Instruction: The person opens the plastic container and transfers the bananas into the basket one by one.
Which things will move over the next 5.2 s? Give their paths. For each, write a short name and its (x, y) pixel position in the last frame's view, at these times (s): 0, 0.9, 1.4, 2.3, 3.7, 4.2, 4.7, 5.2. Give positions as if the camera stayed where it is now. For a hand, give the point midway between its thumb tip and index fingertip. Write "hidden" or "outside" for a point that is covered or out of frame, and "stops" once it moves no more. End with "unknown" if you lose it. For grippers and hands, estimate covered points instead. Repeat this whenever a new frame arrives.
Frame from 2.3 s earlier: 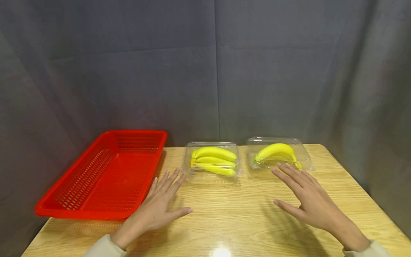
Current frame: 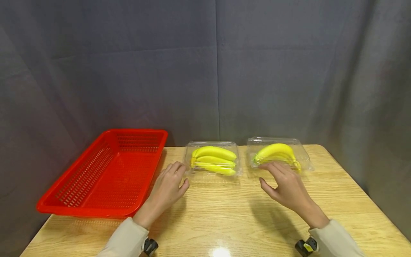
right hand: (257, 170) (252, 170) (247, 169) (241, 171) (237, 173) stops

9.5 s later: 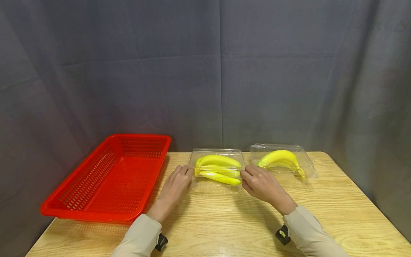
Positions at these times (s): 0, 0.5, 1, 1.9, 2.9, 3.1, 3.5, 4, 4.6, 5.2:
left hand: (192, 172) (194, 170) (195, 167) (194, 165) (193, 162) (193, 162) (193, 160) (193, 157) (191, 154) (190, 152)
right hand: (243, 176) (243, 173) (243, 169) (244, 165) (244, 161) (244, 160) (243, 159) (245, 156) (248, 154) (248, 152)

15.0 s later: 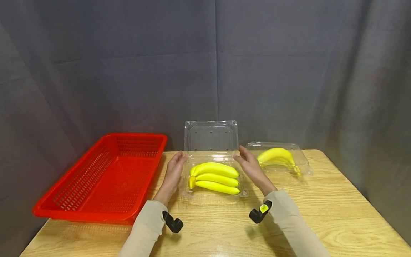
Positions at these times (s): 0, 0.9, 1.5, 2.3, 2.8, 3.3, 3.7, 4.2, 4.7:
left hand: (186, 152) (191, 160) (194, 168) (198, 174) (198, 174) (198, 176) (197, 179) (198, 174) (198, 174)
right hand: (236, 149) (230, 155) (231, 159) (235, 168) (238, 173) stops

